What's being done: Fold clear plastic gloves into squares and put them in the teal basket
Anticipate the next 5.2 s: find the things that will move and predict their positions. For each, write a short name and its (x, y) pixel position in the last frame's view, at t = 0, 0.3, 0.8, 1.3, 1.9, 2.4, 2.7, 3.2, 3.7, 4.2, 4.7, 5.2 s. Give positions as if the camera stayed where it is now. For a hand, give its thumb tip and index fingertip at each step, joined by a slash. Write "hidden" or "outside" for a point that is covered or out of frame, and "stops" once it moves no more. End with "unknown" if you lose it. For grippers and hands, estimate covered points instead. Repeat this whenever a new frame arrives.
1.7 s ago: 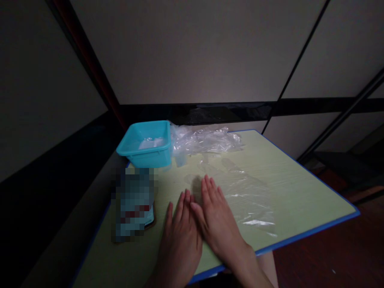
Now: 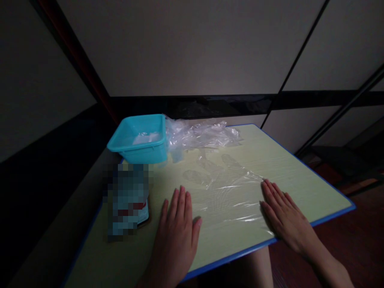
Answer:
clear plastic glove: (225, 194) (225, 194) (225, 194) (219, 193) (225, 192) (218, 192) (218, 193) (217, 192) (215, 192) (216, 191) (214, 191) (209, 195)
right hand: (263, 204)/(261, 183) (267, 206)/(264, 183) (267, 218)/(254, 195) (227, 210)/(222, 185) (204, 205)/(206, 183) (216, 203)/(217, 181) (228, 203)/(228, 182) (248, 207)/(247, 184) (267, 229)/(252, 206) (266, 245)/(250, 223) (265, 243)/(250, 223) (252, 269)/(237, 236)

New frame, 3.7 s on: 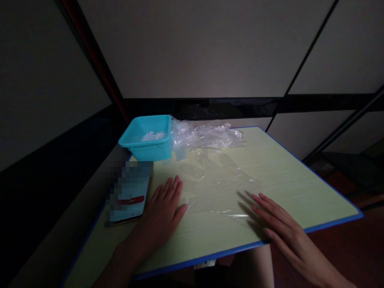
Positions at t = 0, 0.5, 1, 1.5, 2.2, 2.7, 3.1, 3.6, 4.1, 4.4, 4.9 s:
clear plastic glove: (214, 190) (215, 189) (213, 189) (208, 192) (202, 198) (204, 200) (200, 201) (201, 200) (206, 202) (206, 201) (208, 200)
left hand: (185, 206)/(183, 184) (183, 205)/(182, 184) (174, 202)/(178, 183) (163, 200)/(173, 180) (172, 206)/(189, 192) (175, 211)/(195, 204) (173, 202)/(186, 191) (187, 210)/(190, 188) (195, 234)/(204, 202) (194, 232)/(203, 200) (194, 229)/(202, 195)
right hand: (264, 229)/(250, 206) (262, 245)/(247, 222) (262, 243)/(247, 221) (246, 267)/(233, 233) (222, 238)/(213, 210) (252, 216)/(243, 196) (253, 248)/(239, 227) (244, 214)/(231, 198) (247, 201)/(233, 184) (232, 189)/(222, 172) (234, 185)/(226, 168)

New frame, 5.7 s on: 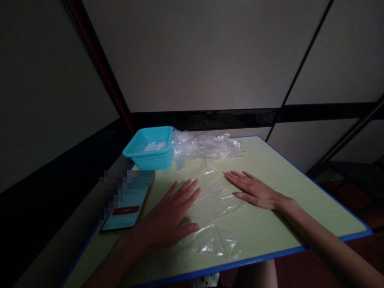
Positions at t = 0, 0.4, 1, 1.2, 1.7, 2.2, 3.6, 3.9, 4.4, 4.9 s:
clear plastic glove: (208, 208) (206, 209) (207, 209) (207, 209) (209, 208) (207, 208) (202, 209) stops
left hand: (198, 227)/(203, 191) (235, 198)/(230, 180) (234, 200)/(229, 180) (228, 203)/(226, 184) (207, 213)/(210, 191) (182, 230)/(186, 201) (186, 246)/(181, 201) (221, 229)/(212, 197) (216, 226)/(209, 201) (180, 236)/(179, 209)

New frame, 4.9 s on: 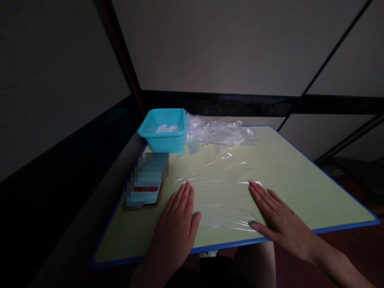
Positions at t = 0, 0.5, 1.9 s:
right hand: (252, 224)/(251, 189) (266, 211)/(261, 179) unknown

